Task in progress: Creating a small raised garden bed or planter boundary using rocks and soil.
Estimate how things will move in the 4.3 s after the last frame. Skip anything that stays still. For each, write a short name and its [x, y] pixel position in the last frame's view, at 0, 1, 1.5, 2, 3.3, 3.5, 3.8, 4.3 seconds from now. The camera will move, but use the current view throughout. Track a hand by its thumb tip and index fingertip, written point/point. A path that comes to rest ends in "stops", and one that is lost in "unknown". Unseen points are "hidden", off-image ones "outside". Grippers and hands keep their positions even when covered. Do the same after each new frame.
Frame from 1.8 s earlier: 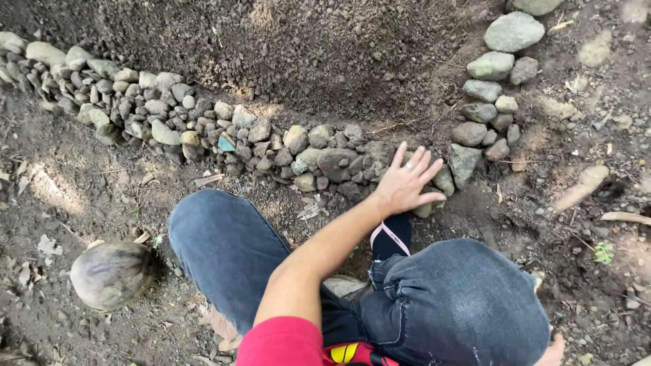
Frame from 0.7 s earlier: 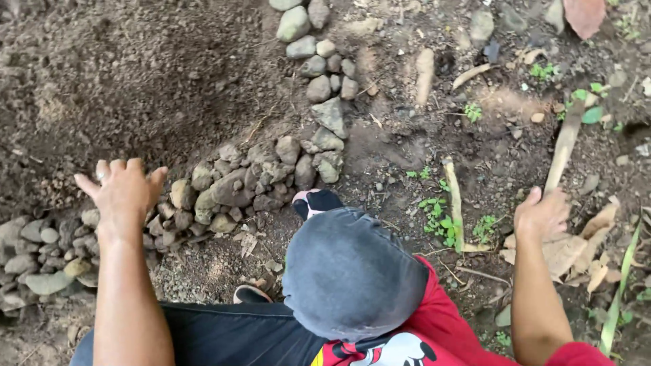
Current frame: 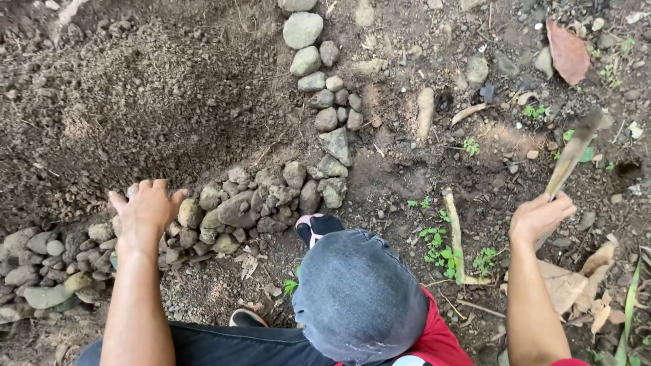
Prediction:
machete-like digging blade with wooden handle: [570, 160] hidden hidden outside outside outside stops
small rounded tan stone: hidden hidden [422, 4] outside hidden hidden outside [290, 21]
left hand: [183, 189]/[162, 186] [41, 267]/[16, 263] [76, 271]/[48, 271] [117, 233]/[96, 225] [128, 318]/[101, 316] [131, 309]/[100, 306] [136, 294]/[105, 290] [144, 279]/[115, 271]
right hand: [544, 196]/[553, 193] outside [543, 8]/[533, 9] [540, 2]/outside outside outside [318, 33]/[324, 28] [305, 33]/[304, 19]

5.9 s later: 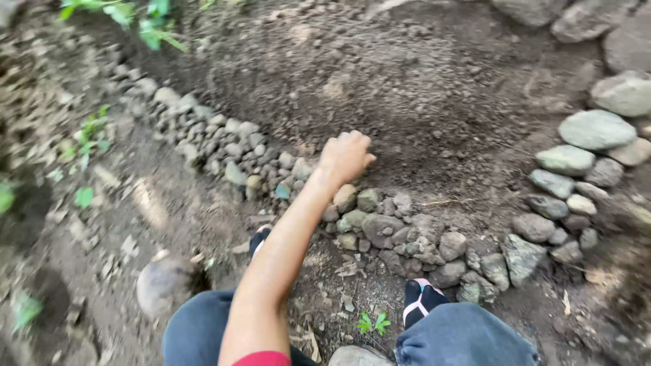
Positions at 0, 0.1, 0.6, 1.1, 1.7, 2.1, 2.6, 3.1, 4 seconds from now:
machete-like digging blade with wooden handle: hidden [582, 118] [432, 137] [572, 223] [571, 194] [539, 187] [541, 181] [517, 191] [502, 189]
left hand: [370, 160]/[361, 148] [366, 144]/[354, 127] [377, 113]/[352, 98] [531, 174]/[524, 143] [474, 148]/[484, 139] [511, 142]/[517, 122] [532, 139]/[525, 123] [456, 191]/[487, 128] [447, 131]/[451, 110]
right hand: [587, 159]/[599, 151] [556, 173]/[569, 166] [454, 196]/[448, 160] [567, 280]/[592, 246] [569, 229]/[569, 210] [527, 210]/[534, 198] [525, 209]/[535, 200] [502, 206]/[515, 194] [485, 201]/[490, 187]

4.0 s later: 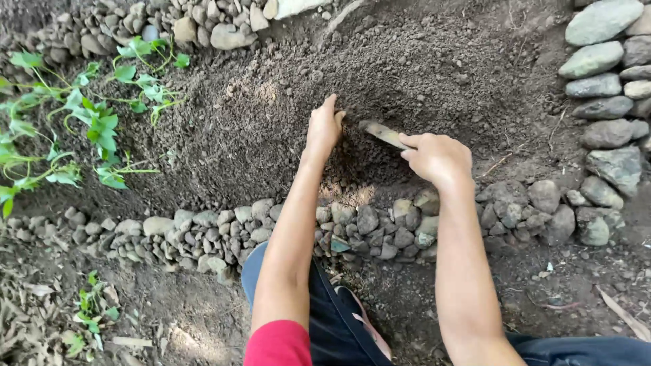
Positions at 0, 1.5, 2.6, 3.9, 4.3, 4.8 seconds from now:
machete-like digging blade with wooden handle: [387, 135] [362, 105] [406, 149] [401, 120] [371, 104] [359, 109]
left hand: [342, 111]/[334, 92] [321, 78]/[317, 67] [380, 64]/[371, 63] [325, 163]/[326, 156] [329, 162]/[322, 151] [356, 177]/[352, 172]
right hand: [399, 150]/[398, 135] [378, 129]/[378, 113] [407, 163]/[401, 179] [398, 124]/[407, 138] [381, 122]/[393, 120] [367, 126]/[377, 119]

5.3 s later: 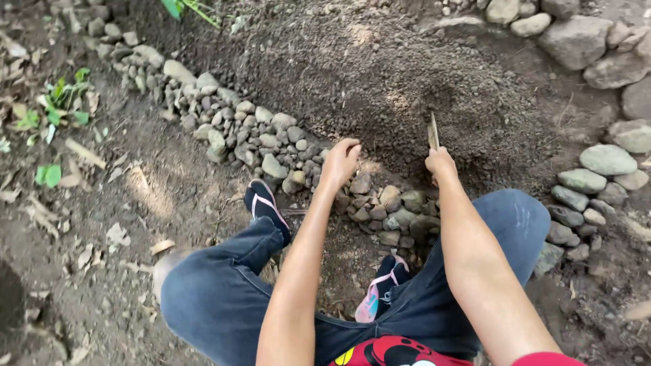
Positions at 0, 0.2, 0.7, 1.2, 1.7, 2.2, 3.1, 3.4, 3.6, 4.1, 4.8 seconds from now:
machete-like digging blade with wooden handle: [433, 133] [441, 134] [423, 124] [431, 128] [432, 120] [460, 85] [442, 124] [438, 123] [439, 127] [415, 137] [431, 154]
left hand: [358, 146]/[357, 142] [363, 161]/[354, 155] [392, 125]/[377, 92] [418, 107]/[397, 72] [431, 99]/[411, 67] [417, 66]/[414, 64] [424, 128]/[427, 141] [432, 136]/[449, 149] [427, 132]/[445, 142] [417, 140]/[421, 144] [425, 165]/[420, 174]
right hand: [432, 150]/[437, 155] [439, 149]/[444, 158] [422, 135]/[432, 124] [427, 133]/[437, 120] [425, 128]/[445, 113] [471, 111]/[476, 89] [448, 140]/[455, 135] [439, 133]/[443, 125] [439, 133]/[440, 129] [493, 130]/[498, 124] [551, 126]/[553, 124]

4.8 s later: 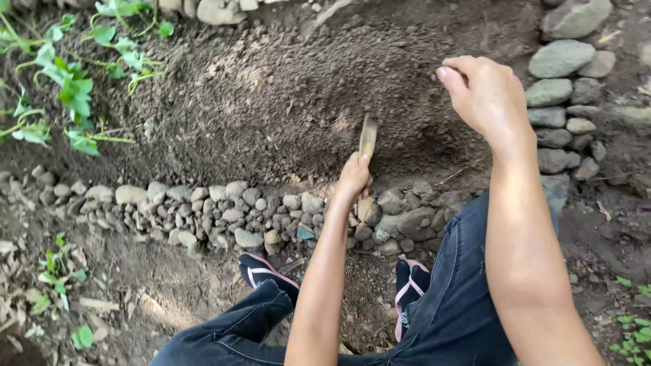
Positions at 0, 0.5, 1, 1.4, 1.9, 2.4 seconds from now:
machete-like digging blade with wooden handle: [367, 138] [376, 116] [251, 100] [258, 86] [356, 68] [347, 60]
left hand: [367, 153]/[369, 161] [373, 137]/[367, 139] [275, 125]/[256, 117] [270, 113]/[260, 101] [357, 104]/[345, 85] [349, 97]/[337, 76]
right hand: [443, 72]/[448, 65] [545, 41]/[535, 38] [544, 64]/[538, 62] [513, 77]/[517, 66] [500, 83]/[507, 72] [500, 88]/[505, 76]

